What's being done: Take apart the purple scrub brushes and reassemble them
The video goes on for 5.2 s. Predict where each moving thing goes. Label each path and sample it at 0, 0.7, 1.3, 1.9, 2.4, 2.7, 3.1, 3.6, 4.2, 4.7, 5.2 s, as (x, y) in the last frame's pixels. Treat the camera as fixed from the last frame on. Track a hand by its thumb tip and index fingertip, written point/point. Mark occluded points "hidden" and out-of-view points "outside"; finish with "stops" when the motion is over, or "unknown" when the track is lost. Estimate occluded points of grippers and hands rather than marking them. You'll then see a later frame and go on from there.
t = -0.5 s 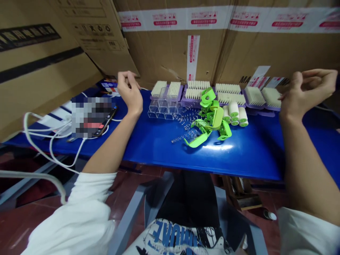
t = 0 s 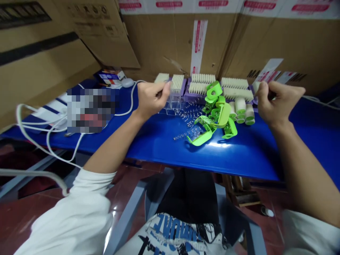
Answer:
purple scrub brush body: (161, 79) (161, 79) (158, 80) (147, 82) (135, 47) (144, 49) (144, 57) (150, 75) (175, 62) (162, 37) (121, 32)
green end cap with spring: (214, 92) (214, 92) (214, 92) (214, 92) (214, 92) (213, 92) (216, 89) (275, 72) (256, 81) (290, 65) (254, 77)
left hand: (169, 82)/(157, 97) (154, 67)/(156, 81) (152, 77)/(155, 86) (148, 91)/(135, 76) (146, 70)/(115, 40) (154, 77)/(131, 52) (153, 80)/(133, 61) (153, 85)/(141, 74) (166, 89)/(152, 49) (140, 51)/(147, 48) (135, 50)/(146, 52)
right hand: (259, 84)/(269, 99) (257, 83)/(256, 90) (249, 89)/(247, 85) (249, 88)/(245, 89) (232, 88)/(231, 72) (214, 89)/(211, 82) (218, 85)/(215, 79) (297, 65)/(278, 61) (246, 97)/(253, 67) (280, 79)/(294, 56) (246, 89)/(267, 52)

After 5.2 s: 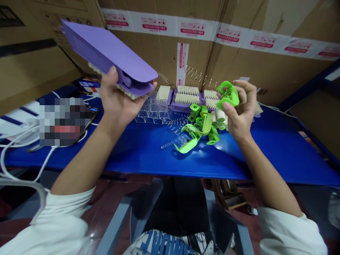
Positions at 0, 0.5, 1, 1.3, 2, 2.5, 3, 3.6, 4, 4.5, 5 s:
purple scrub brush body: (110, 58) (151, 86) (164, 98) (166, 98) (166, 98) (164, 97) (167, 104) (170, 102) (171, 105) (175, 103) (175, 105)
green end cap with spring: (227, 95) (204, 110) (206, 118) (210, 114) (207, 115) (205, 115) (211, 122) (213, 120) stops
left hand: (123, 69)/(134, 70) (166, 102)/(163, 95) (184, 125)/(177, 102) (186, 128)/(179, 107) (185, 122)/(174, 98) (187, 122)/(176, 98) (187, 132)/(179, 113) (189, 130)/(182, 112) (189, 133)/(182, 113) (188, 132)/(183, 109) (188, 135)/(184, 110)
right hand: (222, 105)/(234, 77) (195, 126)/(203, 94) (194, 130)/(197, 94) (192, 136)/(197, 90) (196, 135)/(195, 90) (188, 130)/(194, 90) (190, 142)/(194, 95) (187, 140)/(195, 94) (189, 143)/(193, 96) (189, 139)/(201, 94) (190, 141)/(197, 98)

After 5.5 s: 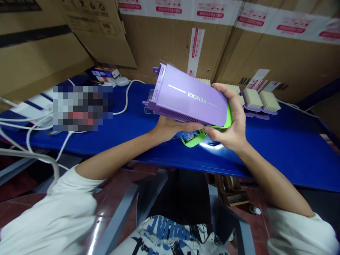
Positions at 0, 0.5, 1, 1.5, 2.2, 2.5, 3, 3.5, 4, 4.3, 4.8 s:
white roller with green ends: hidden hidden hidden (234, 109) (238, 102) (233, 105) (228, 107) (245, 82) (271, 96) (253, 121) (246, 125)
purple scrub brush body: (189, 97) (188, 100) (192, 93) (189, 83) (196, 103) (195, 107) (194, 108) (204, 97) (237, 122) (231, 139) (230, 144)
green end cap with spring: (227, 119) (212, 127) hidden hidden hidden hidden hidden hidden hidden hidden hidden
left hand: (201, 128)/(195, 104) (201, 132)/(196, 107) (196, 123)/(180, 82) (193, 113)/(177, 80) (200, 125)/(193, 90) (197, 124)/(193, 92) (193, 117)/(195, 93) (200, 127)/(206, 81) (232, 126)/(250, 94) (224, 141)/(236, 117) (218, 146)/(224, 125)
right hand: (199, 138)/(212, 85) (191, 139)/(239, 69) (218, 124)/(234, 65) (231, 118)/(228, 103) (236, 126)/(237, 81) (231, 130)/(236, 90) (223, 122)/(232, 96) (213, 103)/(237, 64) (243, 124)/(251, 91) (232, 135)/(236, 115) (229, 137)/(228, 120)

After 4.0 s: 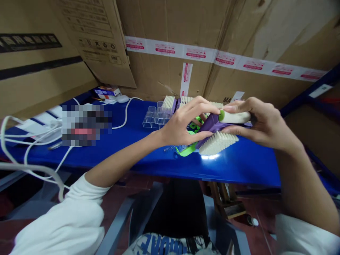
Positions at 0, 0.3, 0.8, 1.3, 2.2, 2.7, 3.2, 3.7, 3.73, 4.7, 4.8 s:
white roller with green ends: (235, 117) (229, 133) (224, 136) (220, 135) (210, 128) (199, 130) (202, 130) (213, 126) stops
purple scrub brush body: (217, 135) (215, 147) (215, 151) (209, 150) (201, 144) (196, 148) (199, 147) (203, 143) (204, 144) (207, 145) (208, 145)
left hand: (214, 138)/(222, 116) (211, 150)/(216, 131) (207, 153)/(210, 136) (205, 151)/(207, 134) (205, 144)/(208, 124) (205, 136)/(211, 126) (205, 136)/(213, 125) (164, 112)/(163, 96) (162, 116)/(162, 99) (225, 118)/(207, 111) (221, 112)/(205, 111)
right hand: (221, 136)/(222, 114) (216, 144)/(217, 129) (214, 145)/(212, 133) (209, 147)/(212, 132) (202, 143)/(211, 123) (198, 141)/(211, 132) (200, 141)/(207, 123) (210, 137)/(217, 121) (210, 137)/(216, 124) (212, 138)/(212, 129) (213, 136)/(213, 133)

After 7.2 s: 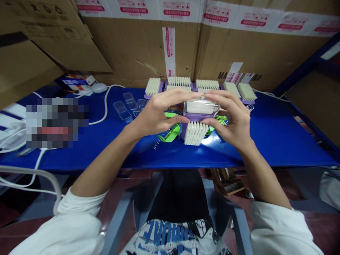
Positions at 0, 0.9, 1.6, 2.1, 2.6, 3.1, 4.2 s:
purple scrub brush body: (195, 129) (196, 127) (195, 128) (162, 105) (145, 92) (133, 84) (135, 89)
green end cap with spring: hidden hidden hidden hidden hidden (132, 96) (135, 103)
right hand: (202, 123)/(203, 95) (204, 115)/(200, 97) (208, 125)/(204, 97) unknown

